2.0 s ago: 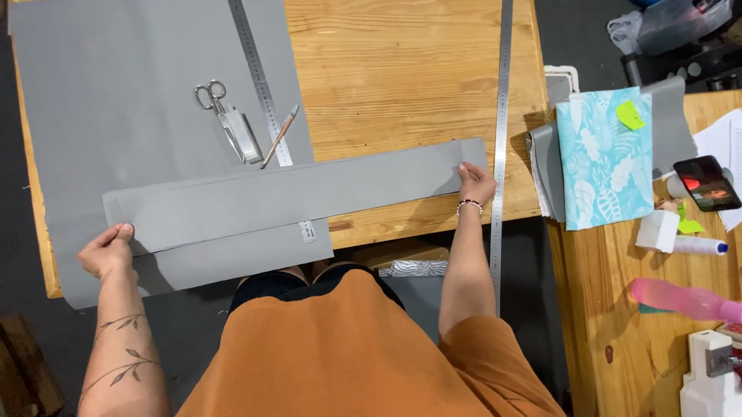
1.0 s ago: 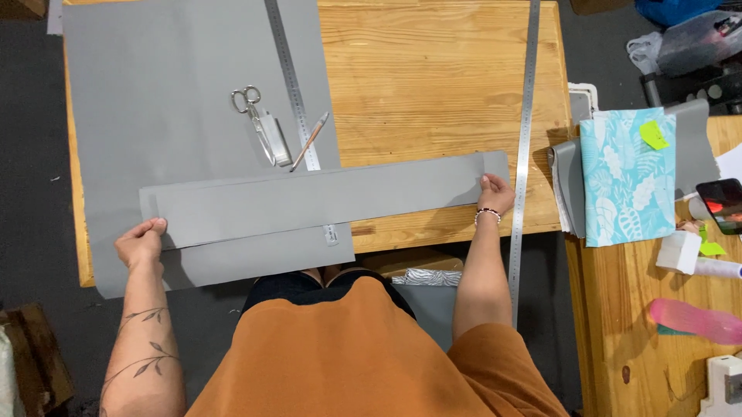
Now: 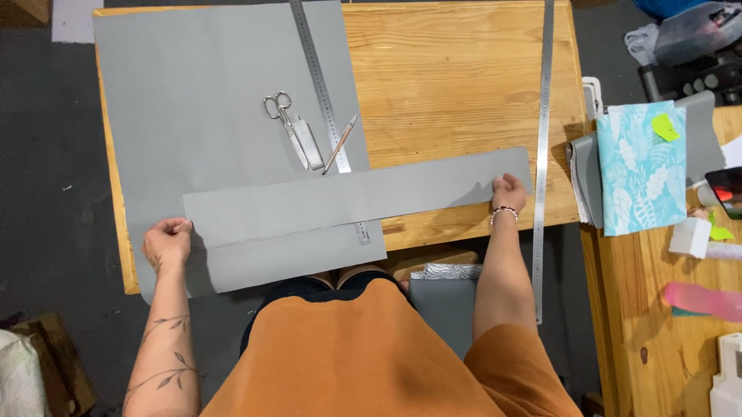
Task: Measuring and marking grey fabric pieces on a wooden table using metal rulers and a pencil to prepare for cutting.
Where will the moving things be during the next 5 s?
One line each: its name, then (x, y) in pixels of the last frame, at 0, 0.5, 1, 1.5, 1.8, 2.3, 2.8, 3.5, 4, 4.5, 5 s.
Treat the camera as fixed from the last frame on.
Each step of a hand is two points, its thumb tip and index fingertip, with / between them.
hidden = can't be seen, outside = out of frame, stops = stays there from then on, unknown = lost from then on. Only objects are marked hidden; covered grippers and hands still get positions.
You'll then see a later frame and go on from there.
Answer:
shorter grey fabric strip: (354, 198) (361, 199) (357, 197) (346, 199) (348, 198) (350, 198) (350, 189) (350, 188) (343, 181) (344, 172) (341, 169)
large grey fabric sheet: (235, 139) (235, 139) (235, 139) (235, 139) (235, 139) (235, 139) (235, 139) (235, 145) (242, 130) (250, 115) (258, 101)
small translucent plastic container: (307, 144) (307, 144) (307, 144) (307, 144) (307, 144) (307, 144) (307, 144) (307, 144) (307, 135) (313, 127) (312, 124)
metal scissors: (285, 123) (285, 123) (285, 123) (285, 123) (285, 123) (285, 123) (285, 123) (285, 123) (293, 113) (309, 106) (311, 106)
short metal ruler: (326, 107) (326, 107) (326, 107) (326, 107) (326, 107) (326, 107) (326, 107) (326, 107) (335, 116) (343, 131) (338, 136)
orange pencil: (340, 145) (340, 145) (340, 145) (340, 145) (340, 145) (340, 145) (340, 145) (340, 145) (333, 152) (329, 148) (321, 153)
left hand: (187, 224)/(181, 223) (185, 227)/(175, 223) (194, 206)/(185, 212) (193, 208)/(174, 206) (191, 209)/(172, 206) (194, 207)/(175, 204) (189, 197)/(172, 196) (245, 214)/(167, 210) (217, 167)/(150, 159) (196, 77)/(155, 71) (184, 50)/(147, 39)
right hand: (497, 179)/(505, 176) (493, 188)/(504, 180) (487, 188)/(496, 181) (403, 189)/(406, 164) (369, 185)/(368, 158) (432, 185)/(449, 176) (473, 177)/(495, 179) (351, 114)/(350, 97) (340, 124)/(349, 101) (352, 144)/(365, 128) (389, 121)/(391, 103)

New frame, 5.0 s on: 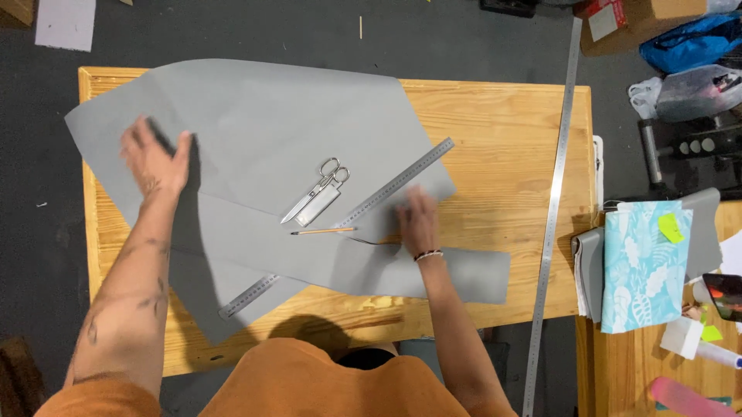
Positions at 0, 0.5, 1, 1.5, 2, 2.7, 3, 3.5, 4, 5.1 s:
shorter grey fabric strip: (345, 259) (322, 248) (289, 244) (288, 237) (295, 241) (298, 259) (352, 279) (354, 263) (360, 247) (377, 293)
longer grey fabric strip: hidden hidden hidden hidden hidden hidden hidden (358, 246) (367, 232) (365, 248)
large grey fabric sheet: (261, 180) (254, 159) (252, 159) (253, 160) (267, 185) stops
small translucent plastic container: (318, 205) (307, 198) (285, 202) (300, 197) stops
metal scissors: (318, 188) (306, 184) (288, 188) (287, 178) stops
short metal ruler: (344, 222) (333, 220) (304, 229) (296, 226) stops
orange pencil: (323, 231) (312, 219) (289, 222) (305, 219) stops
left hand: (185, 135)/(143, 120) (180, 123)/(123, 110) (208, 114)/(164, 92) (253, 135)/(215, 113) (324, 290)/(329, 290) (371, 302)/(375, 316) (319, 268)/(322, 272) (249, 277)/(243, 278) (227, 276)/(221, 274) (338, 284)/(342, 274)
right hand: (400, 211)/(403, 193) (397, 229)/(413, 207) (383, 230)/(381, 224) (388, 204)/(394, 189) (443, 288)/(482, 287) (431, 321)/(449, 302) (490, 325)/(504, 305) (497, 253)/(517, 240) (508, 230)/(539, 221) (507, 304)/(513, 284)

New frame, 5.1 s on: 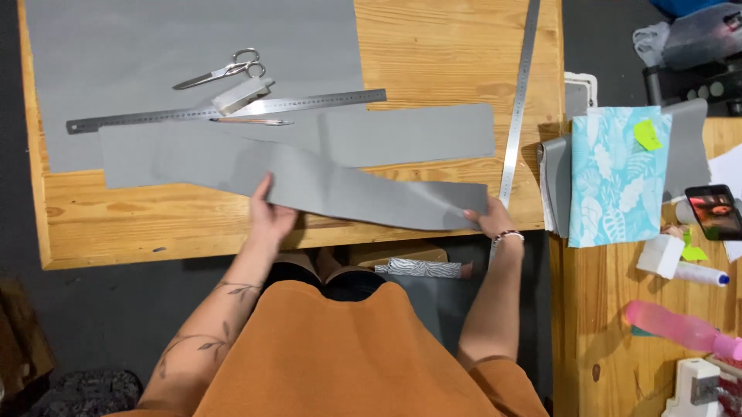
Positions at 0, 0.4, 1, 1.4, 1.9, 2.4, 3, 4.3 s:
shorter grey fabric strip: (319, 188) (318, 206) (327, 204) (328, 205) (324, 208) (314, 206) (318, 208) (307, 209)
left hand: (273, 171)/(284, 169) (171, 209)/(156, 215) (159, 218)/(150, 210) (160, 219)/(153, 212) (157, 217)/(148, 212) (145, 219)/(139, 215) (145, 219)/(141, 218) (151, 222)/(144, 216)
right hand: (463, 213)/(472, 195) (468, 208)/(477, 195) (486, 190)/(493, 184) (487, 189)/(494, 184) (486, 191)/(491, 188) (484, 188)/(483, 189) (478, 188)/(480, 188) (438, 200)/(474, 192)

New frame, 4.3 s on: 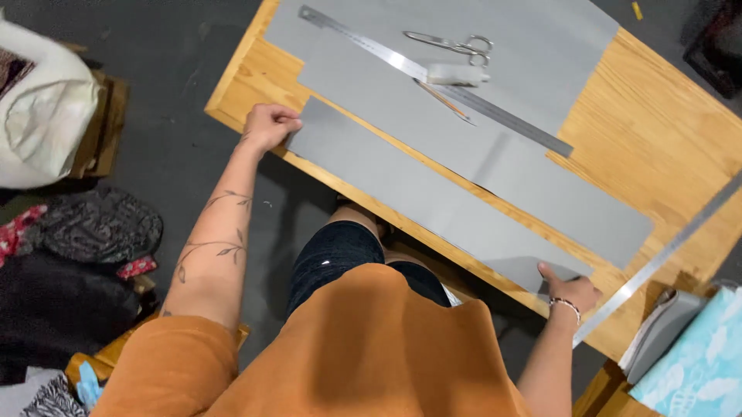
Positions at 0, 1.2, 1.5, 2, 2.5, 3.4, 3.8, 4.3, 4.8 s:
shorter grey fabric strip: (431, 199) (433, 202) (428, 201) (429, 201) (430, 200) (431, 202) (430, 204) (444, 211) (442, 211)
right hand: (537, 266)/(573, 282) (522, 263)/(571, 271) (511, 256)/(578, 271) (566, 290)/(583, 299) (565, 290)/(575, 295) (576, 284)/(582, 287) (568, 285)/(574, 288) (577, 287)/(583, 291) (576, 287)/(581, 290)

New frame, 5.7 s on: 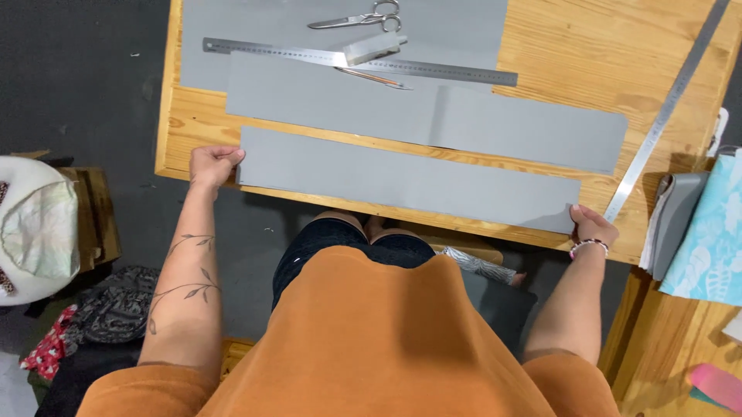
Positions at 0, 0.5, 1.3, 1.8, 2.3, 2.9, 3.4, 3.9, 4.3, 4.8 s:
long metal ruler: (635, 168) (635, 168) (635, 168) (635, 168) (635, 168) (635, 168) (635, 168) (630, 185) (625, 175) (652, 98)
left hand: (244, 152)/(239, 149) (241, 152)/(236, 149) (248, 150)/(245, 150) (238, 153)/(247, 153) (243, 154)/(239, 148) (280, 164)/(255, 147) (335, 178)/(264, 148) (342, 181)/(267, 150) (343, 181)/(267, 150) (336, 180)/(262, 148)
right hand: (571, 207)/(576, 209) (571, 205)/(579, 206) (572, 203)/(578, 204) (572, 203)/(579, 203) (549, 197)/(567, 200) (522, 195)/(560, 201) (528, 194)/(563, 202) (599, 211)/(625, 218) (593, 209)/(607, 211) (655, 196)/(628, 223)

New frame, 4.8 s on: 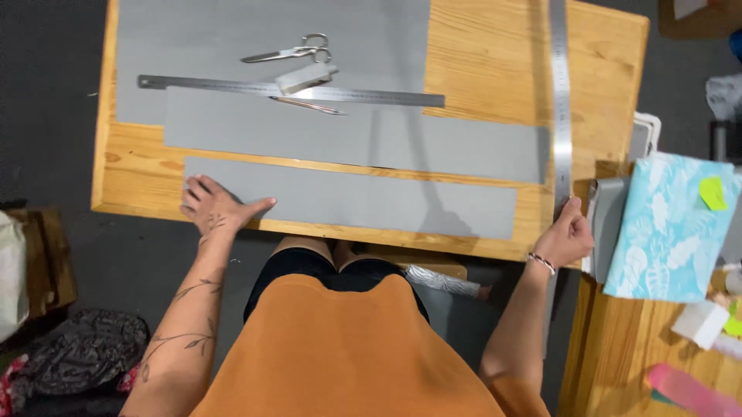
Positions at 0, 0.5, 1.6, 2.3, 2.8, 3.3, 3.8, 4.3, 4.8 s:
long metal ruler: (561, 110) (286, 149) (424, 194) (415, 187) (398, 188) (411, 191) stops
small translucent plastic container: (305, 79) (305, 79) (305, 79) (305, 79) (305, 79) (305, 79) (305, 82) (286, 107) (313, 147)
left hand: (275, 202)/(199, 175) (274, 201)/(198, 176) (273, 205)/(200, 169) (271, 204)/(200, 173) (272, 205)/(201, 173) (269, 204)/(203, 176) (266, 201)/(207, 174) (263, 146)/(236, 101) (270, 148)/(274, 127)
right hand: (575, 198)/(556, 225) (432, 182)/(444, 198) (475, 204)/(501, 205) (484, 195)/(505, 188) (413, 177)/(418, 165) (327, 127)/(318, 118) (324, 108)/(312, 94) (304, 116)/(289, 94) (340, 151)/(330, 128)

